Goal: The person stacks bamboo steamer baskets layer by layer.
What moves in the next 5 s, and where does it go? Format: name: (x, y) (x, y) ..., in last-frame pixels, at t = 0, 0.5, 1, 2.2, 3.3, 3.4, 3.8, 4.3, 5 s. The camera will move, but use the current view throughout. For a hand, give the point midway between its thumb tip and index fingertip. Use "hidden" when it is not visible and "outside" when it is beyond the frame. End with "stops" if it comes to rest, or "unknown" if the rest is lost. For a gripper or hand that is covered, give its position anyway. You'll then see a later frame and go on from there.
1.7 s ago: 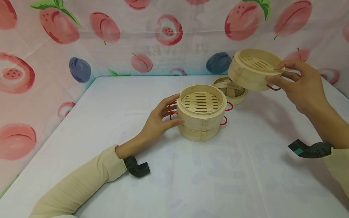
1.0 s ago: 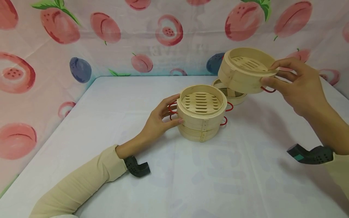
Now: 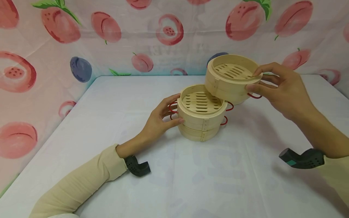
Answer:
bamboo steamer basket with red handles: (233, 78) (227, 79) (221, 80) (209, 86) (205, 89) stops
right hand: (249, 82) (243, 83) (238, 84) (227, 90) (223, 93) (222, 93) (222, 95) (222, 95) (228, 94)

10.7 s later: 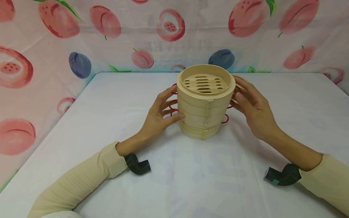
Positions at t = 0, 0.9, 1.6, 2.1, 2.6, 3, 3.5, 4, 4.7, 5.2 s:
right hand: (234, 87) (233, 86) (233, 86) (238, 83) (249, 80) (251, 86) (243, 95) (242, 98) (246, 99) (252, 91)

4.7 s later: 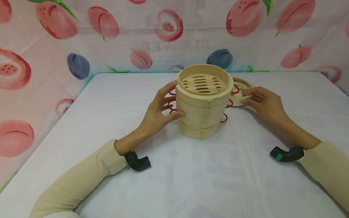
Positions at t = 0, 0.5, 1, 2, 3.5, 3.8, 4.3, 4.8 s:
woven bamboo steamer lid: (239, 91) (240, 81) (242, 67) (228, 59) (209, 69) (206, 71) (205, 72) (204, 73)
right hand: (244, 99) (250, 91) (257, 75) (248, 67) (231, 76) (230, 77) (227, 79) (226, 83)

